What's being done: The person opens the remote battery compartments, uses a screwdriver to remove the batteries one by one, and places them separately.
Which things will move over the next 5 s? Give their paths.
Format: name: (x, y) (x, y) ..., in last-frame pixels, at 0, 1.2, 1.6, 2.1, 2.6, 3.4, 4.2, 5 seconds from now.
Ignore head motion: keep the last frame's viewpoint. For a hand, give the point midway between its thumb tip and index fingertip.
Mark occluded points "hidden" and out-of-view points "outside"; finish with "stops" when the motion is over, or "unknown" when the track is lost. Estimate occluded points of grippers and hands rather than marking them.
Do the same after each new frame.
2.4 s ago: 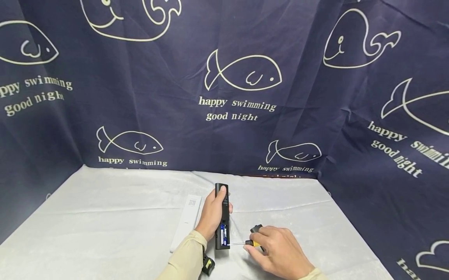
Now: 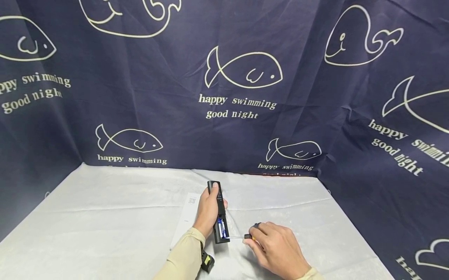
yellow and black screwdriver: (250, 237) (257, 230) (259, 229) (260, 229) (260, 230) (261, 231) (253, 223) (240, 211)
blue and silver battery: (224, 229) (226, 224) (228, 222) (229, 224) (230, 225) (237, 241) stops
right hand: (253, 241) (256, 234) (260, 234) (262, 235) (264, 237) (264, 239) (256, 230) (240, 215)

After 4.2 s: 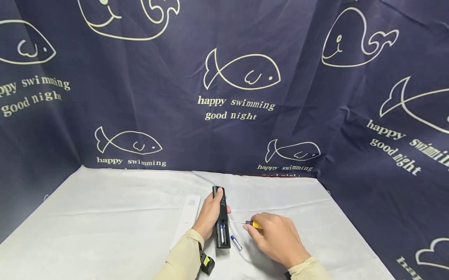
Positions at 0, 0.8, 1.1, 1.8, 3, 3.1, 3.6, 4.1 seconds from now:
yellow and black screwdriver: (253, 224) (239, 212) (243, 213) (245, 218) (243, 220) (243, 221) (239, 221) (239, 223)
right hand: (256, 231) (239, 216) (244, 219) (247, 223) (242, 224) stops

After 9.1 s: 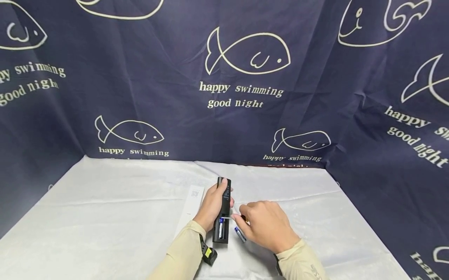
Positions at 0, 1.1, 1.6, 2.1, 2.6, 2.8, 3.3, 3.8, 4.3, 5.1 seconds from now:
yellow and black screwdriver: (244, 218) (250, 216) (256, 216) (259, 219) (259, 221) (258, 221) (258, 223) (256, 223) (255, 222) (253, 219)
blue and silver battery: (221, 228) (223, 226) (226, 227) (227, 230) (228, 230) (229, 229) (242, 251) stops
right hand: (245, 220) (250, 219) (254, 218) (258, 222) (260, 223) (259, 224) (257, 226) (256, 227) (255, 226) (253, 223)

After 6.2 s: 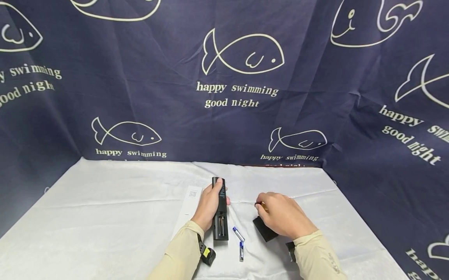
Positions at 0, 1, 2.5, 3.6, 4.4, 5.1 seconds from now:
black remote control: (220, 208) (221, 208) (221, 209) (235, 213) (248, 220) (250, 225)
yellow and black screwdriver: (264, 205) (272, 207) (279, 217) hidden hidden hidden
left hand: (227, 184) (228, 184) (228, 184) (239, 188) (251, 197) (249, 202)
right hand: (262, 208) (273, 209) (280, 213) (266, 210) (269, 207) (270, 206)

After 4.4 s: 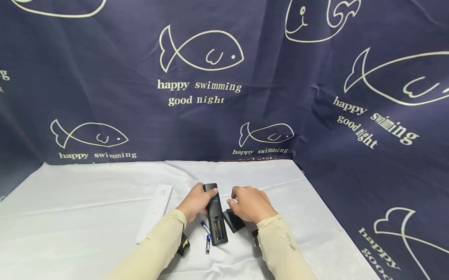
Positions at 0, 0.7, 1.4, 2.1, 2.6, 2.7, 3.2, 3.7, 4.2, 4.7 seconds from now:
left hand: (218, 191) (218, 196) (213, 192) (203, 191) (183, 188) (180, 187) (164, 187) (157, 191) (158, 194) (163, 200)

